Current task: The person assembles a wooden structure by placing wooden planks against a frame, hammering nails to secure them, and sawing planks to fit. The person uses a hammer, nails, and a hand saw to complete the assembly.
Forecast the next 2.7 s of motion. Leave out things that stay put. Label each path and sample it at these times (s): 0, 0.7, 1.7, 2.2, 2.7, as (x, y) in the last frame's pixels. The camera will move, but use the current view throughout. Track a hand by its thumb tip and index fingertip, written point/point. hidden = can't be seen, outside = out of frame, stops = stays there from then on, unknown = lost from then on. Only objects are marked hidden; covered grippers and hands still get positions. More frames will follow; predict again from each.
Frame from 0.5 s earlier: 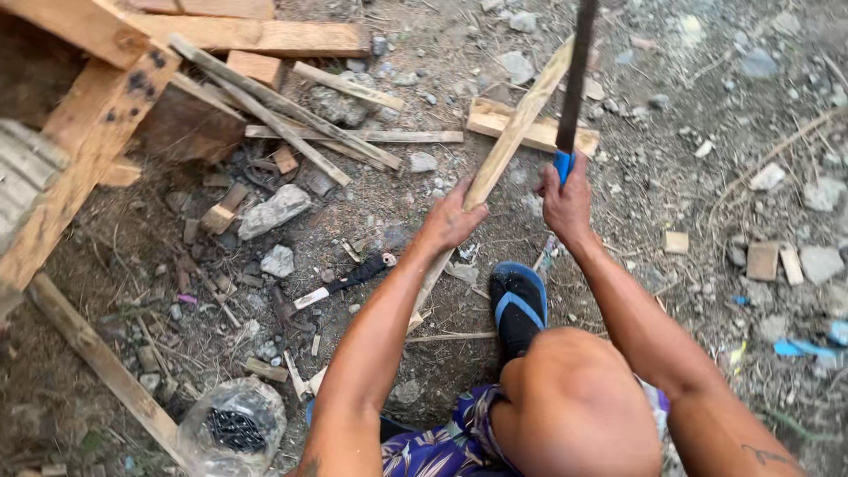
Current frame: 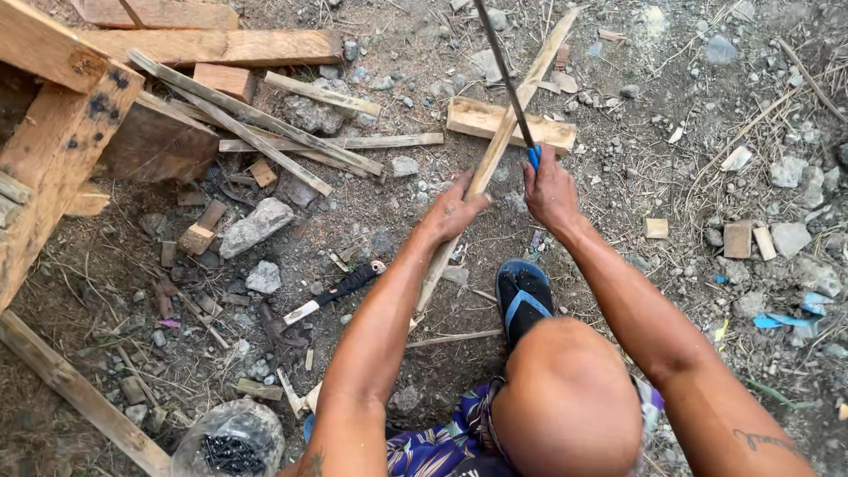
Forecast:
long pale wooden slat: (490, 159) (493, 167) (483, 179) (491, 172) (489, 169)
machete with blue handle: (509, 86) (517, 97) outside (589, 51) (529, 102)
left hand: (487, 201)/(471, 164) (493, 208)/(475, 162) (481, 218)/(463, 169) (491, 215)/(467, 170) (481, 219)/(463, 167)
right hand: (524, 161)/(534, 148) (532, 166)/(545, 156) (672, 60)/(683, 39) (591, 134)/(604, 121) (549, 158)/(556, 151)

